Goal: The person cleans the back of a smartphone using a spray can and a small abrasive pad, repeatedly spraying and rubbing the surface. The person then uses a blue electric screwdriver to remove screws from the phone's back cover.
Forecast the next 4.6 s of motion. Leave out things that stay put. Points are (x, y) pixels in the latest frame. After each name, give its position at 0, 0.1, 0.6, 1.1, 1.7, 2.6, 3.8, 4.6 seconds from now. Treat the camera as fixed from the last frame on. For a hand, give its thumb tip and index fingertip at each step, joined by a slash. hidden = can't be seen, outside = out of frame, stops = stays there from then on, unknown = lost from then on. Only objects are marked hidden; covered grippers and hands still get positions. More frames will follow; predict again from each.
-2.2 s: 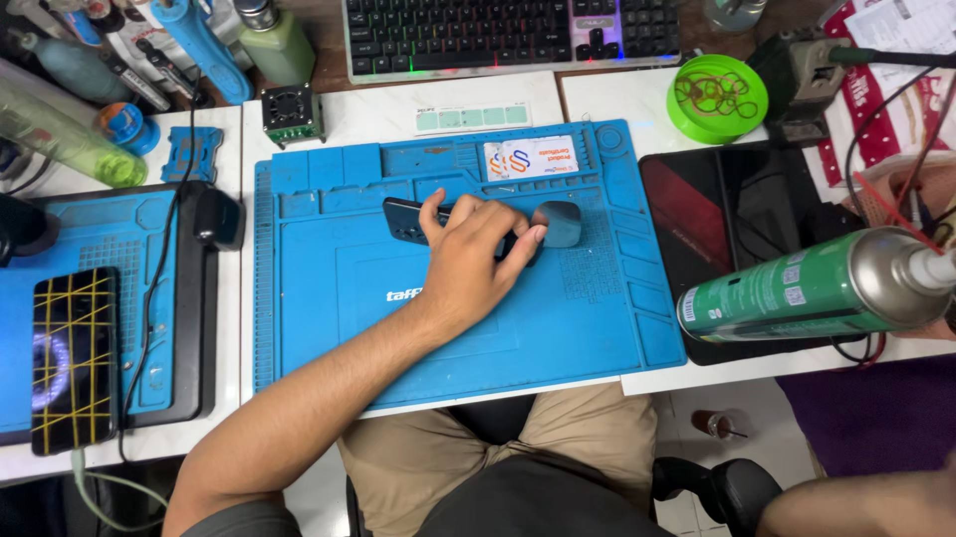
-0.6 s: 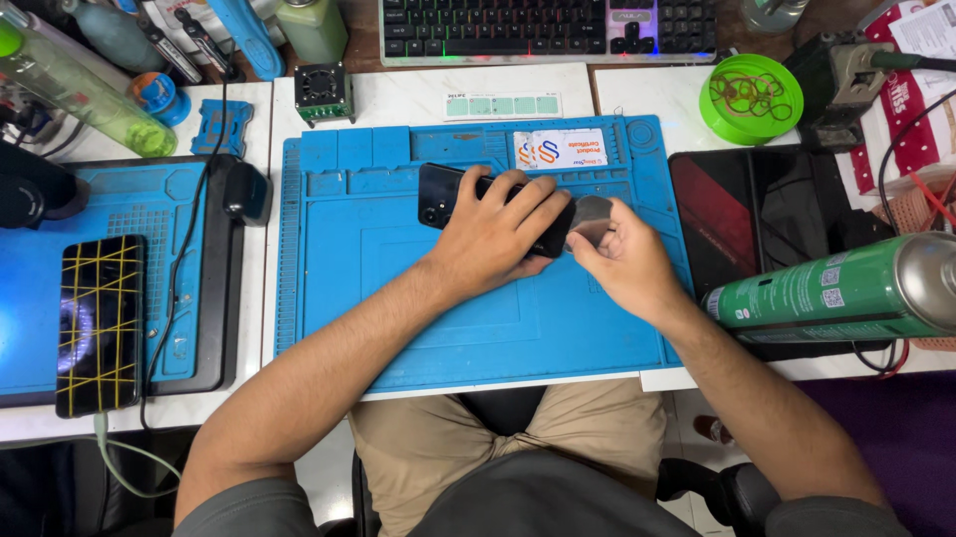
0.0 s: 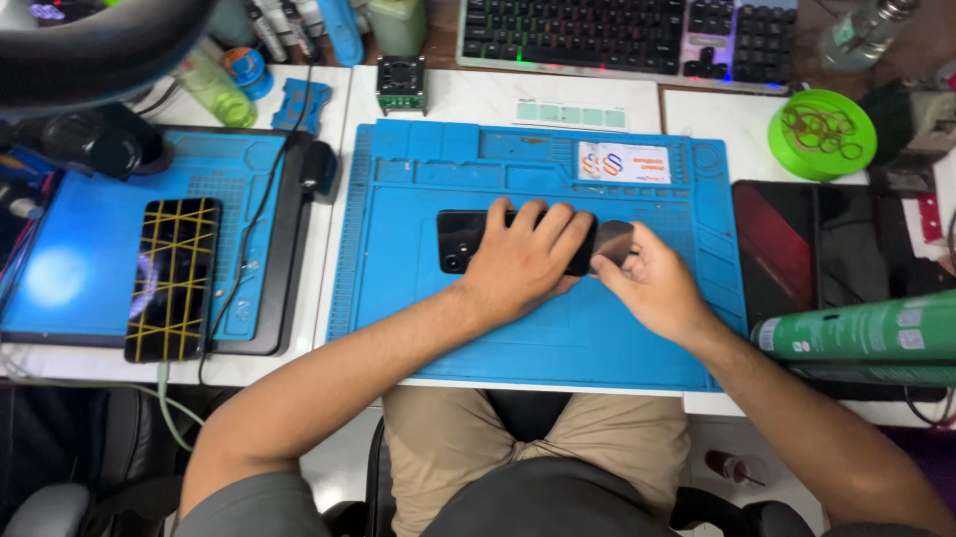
black smartphone: (515, 243) (515, 245) (511, 240) (522, 223) (541, 213) (546, 205) (533, 174) (527, 177)
thin gray metal pry card: (614, 243) (613, 244) (619, 243) (645, 214) (637, 201) (623, 204) (595, 161) (582, 154)
green spray can: (874, 331) (874, 331) (874, 331) (874, 331) (874, 331) (874, 331) (874, 331) (715, 285)
left hand: (572, 283)/(586, 214) (572, 283)/(584, 214) (571, 280)/(582, 206) (597, 255)/(591, 207) (600, 235)/(593, 198) (567, 245)/(567, 177) (563, 204)/(555, 147) (554, 202)/(543, 134)
right hand: (597, 264)/(598, 244) (597, 264)/(598, 243) (600, 264)/(606, 248) (620, 240)/(631, 211) (615, 224)/(615, 208) (594, 230)/(606, 209) (825, 355)/(942, 293) (677, 255)/(704, 153)

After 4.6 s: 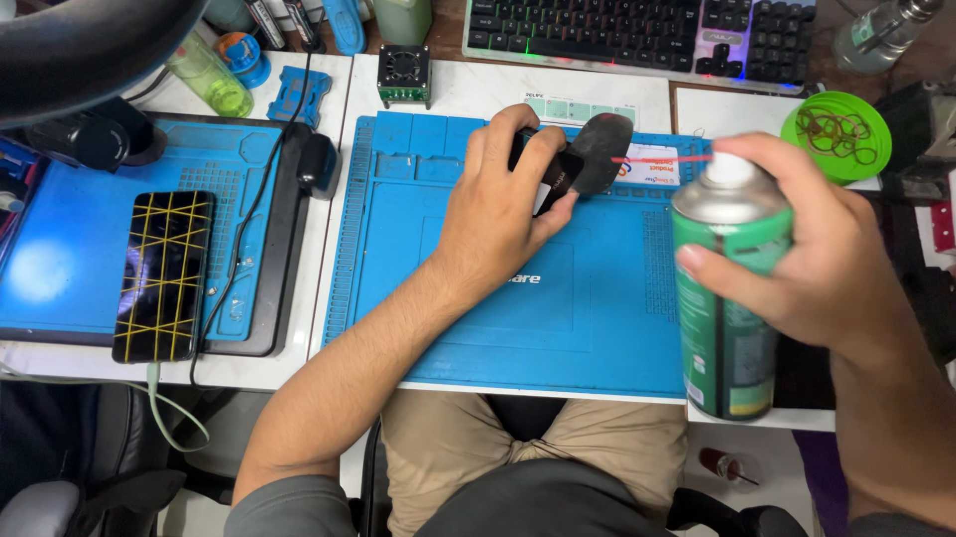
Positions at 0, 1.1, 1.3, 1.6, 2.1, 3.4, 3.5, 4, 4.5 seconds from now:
black smartphone: (541, 176) (538, 173) (538, 174) (540, 174) (542, 176) (537, 213) (535, 213) (549, 224) (538, 222)
thin gray metal pry card: (599, 154) (592, 153) (592, 153) (591, 153) (595, 152) (565, 132) (563, 132) (581, 148) (568, 159)
green spray can: (730, 291) (703, 272) (704, 275) (702, 272) (719, 270) (881, 238) (880, 238) (841, 230) (841, 230)
left hand: (567, 202)/(560, 133) (564, 202)/(553, 131) (565, 202)/(554, 134) (565, 202)/(555, 134) (565, 202)/(555, 137) (571, 189)/(519, 141) (572, 189)/(520, 140) (587, 205)/(536, 154) (557, 194)/(519, 151)
right hand: (694, 261)/(726, 157) (639, 237)/(667, 136) (640, 240)/(667, 139) (639, 243)/(666, 140) (690, 246)/(727, 147) (891, 236)/(936, 199) (899, 239)/(936, 202) (778, 219)/(798, 159) (579, 186)/(578, 158)

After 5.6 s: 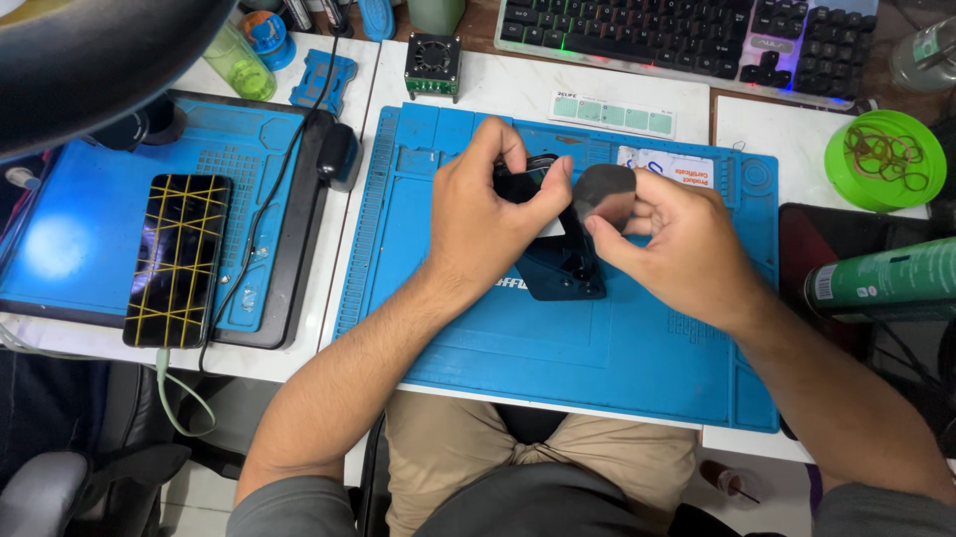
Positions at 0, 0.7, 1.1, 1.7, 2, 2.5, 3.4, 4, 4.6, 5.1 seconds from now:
thin gray metal pry card: (605, 195) (601, 198) (604, 198) (610, 207) (613, 216) (618, 226) (611, 242) (612, 238) stops
left hand: (567, 167)/(510, 172) (546, 161)/(507, 172) (546, 161)/(515, 165) (541, 160)/(504, 168) (536, 163)/(502, 173) (550, 164)/(505, 177) (534, 167)/(495, 190) (536, 164)/(498, 190) stops
right hand: (594, 229)/(594, 200) (590, 230)/(597, 215) (595, 230)/(599, 209) (601, 237)/(608, 225) (603, 243)/(619, 232) (600, 253)/(605, 220) (591, 261)/(603, 244) (594, 264)/(603, 225) (592, 253)/(602, 234) (596, 259)/(601, 221)

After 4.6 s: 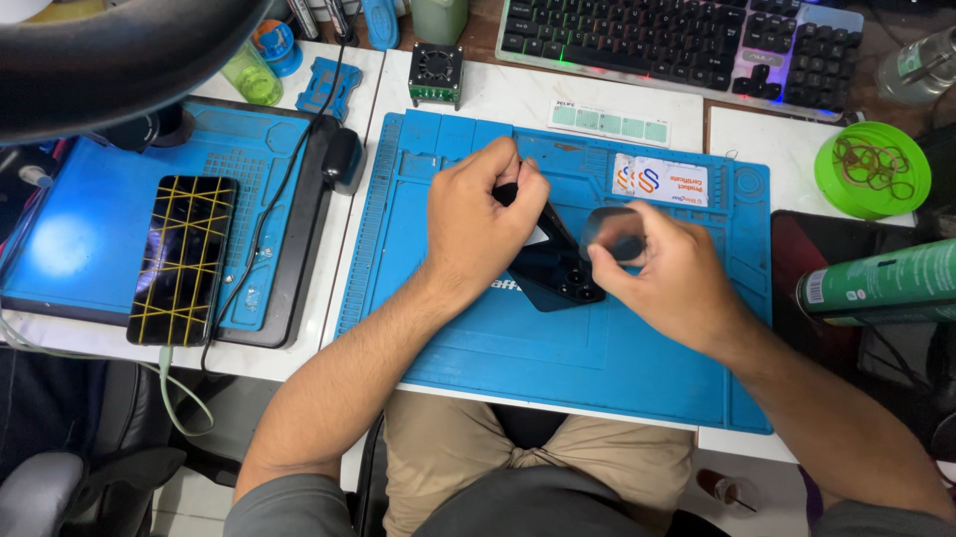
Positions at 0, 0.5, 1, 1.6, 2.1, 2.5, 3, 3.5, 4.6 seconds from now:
black smartphone: (544, 246) (546, 246) (546, 232) (546, 229) (555, 234) (557, 243) (558, 237) (575, 226) (577, 222)
thin gray metal pry card: (612, 237) (615, 239) (613, 227) (606, 216) (616, 224) (621, 259) (617, 249) (625, 202) (632, 206)
green spray can: (893, 282) (893, 282) (893, 282) (893, 282) (893, 282) (893, 282) (893, 282) (893, 282) (920, 275)
left hand: (534, 166)/(502, 191) (535, 166)/(500, 191) (530, 158)/(499, 187) (531, 159)/(502, 187) (545, 174)/(518, 189) (541, 195)/(523, 202) (572, 189)/(520, 197) (603, 185)/(608, 160) (605, 199)/(619, 154)
right hand: (592, 258)/(602, 240) (595, 264)/(601, 227) (599, 246)/(604, 237) (594, 237)/(603, 229) (599, 245)/(611, 236) (605, 274)/(620, 262) (602, 265)/(615, 239) (613, 241)/(616, 196) outside

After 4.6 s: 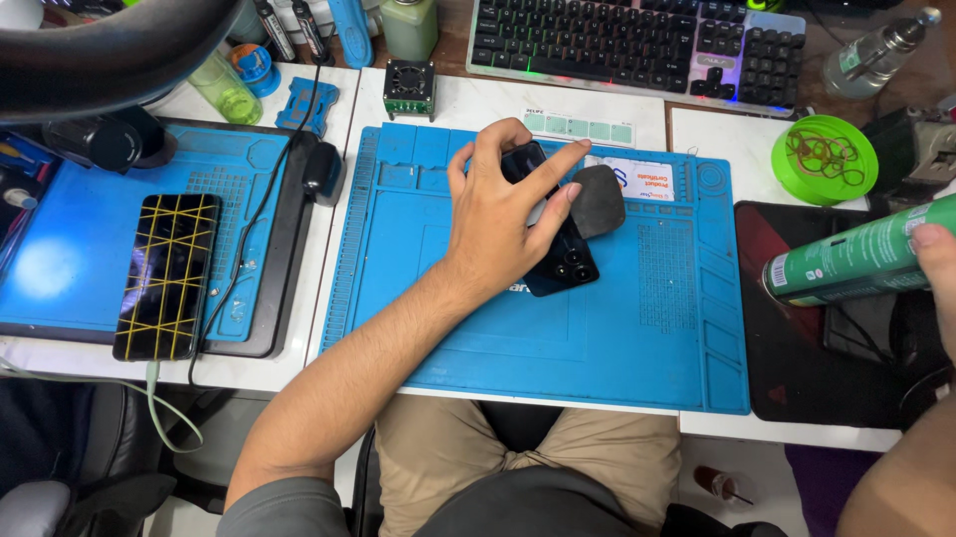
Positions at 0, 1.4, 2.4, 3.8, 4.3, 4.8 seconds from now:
black smartphone: (547, 219) (547, 229) (548, 231) (550, 231) (550, 236) (547, 240)
green spray can: (874, 257) (703, 330) (705, 323) (844, 249) (877, 211) (872, 226)
left hand: (571, 196)/(581, 153) (535, 182)/(541, 145) (532, 184)/(542, 149) (524, 178)/(533, 149) (525, 179)/(532, 154) (524, 180)/(533, 158)
right hand: (913, 234)/(923, 237) (638, 286)/(662, 205) (631, 277)/(656, 204) (831, 233)/(881, 176) (901, 199)/outside (712, 259)/(731, 192)

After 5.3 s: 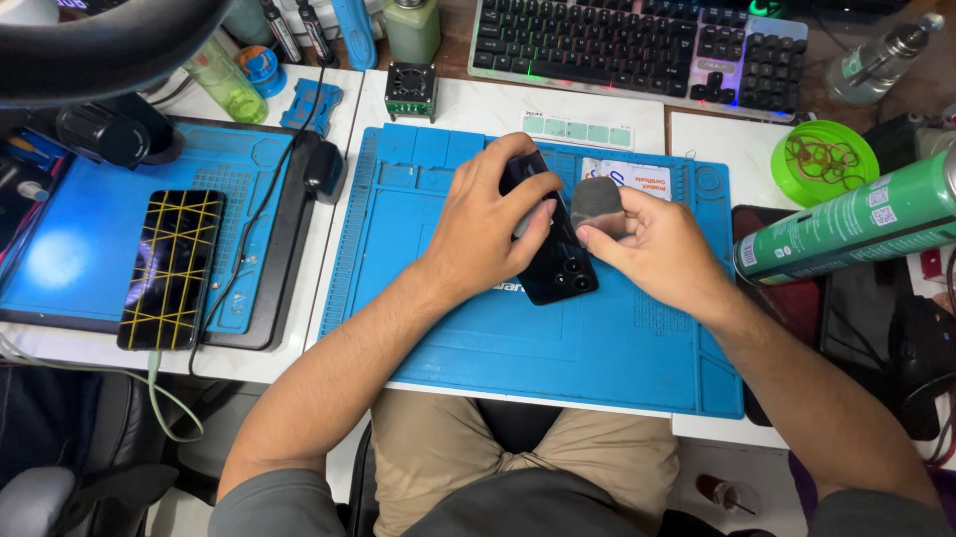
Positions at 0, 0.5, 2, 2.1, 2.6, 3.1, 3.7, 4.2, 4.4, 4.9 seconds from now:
black smartphone: (545, 230) (533, 232) (537, 266) stops
thin gray metal pry card: (597, 207) (586, 210) (599, 225) (601, 225) (596, 223) (598, 225) (605, 228) stops
left hand: (547, 211)/(554, 184) (502, 271)/(555, 212) (520, 303)/(532, 223) stops
right hand: (584, 237)/(578, 211) (579, 240)/(587, 230) (597, 251)/(605, 239) (599, 252)/(609, 240) (591, 248)/(607, 247) (597, 250)/(603, 239) (603, 253)/(612, 249) (594, 253)/(603, 242) (598, 253)/(603, 224) (600, 252)/(608, 246)

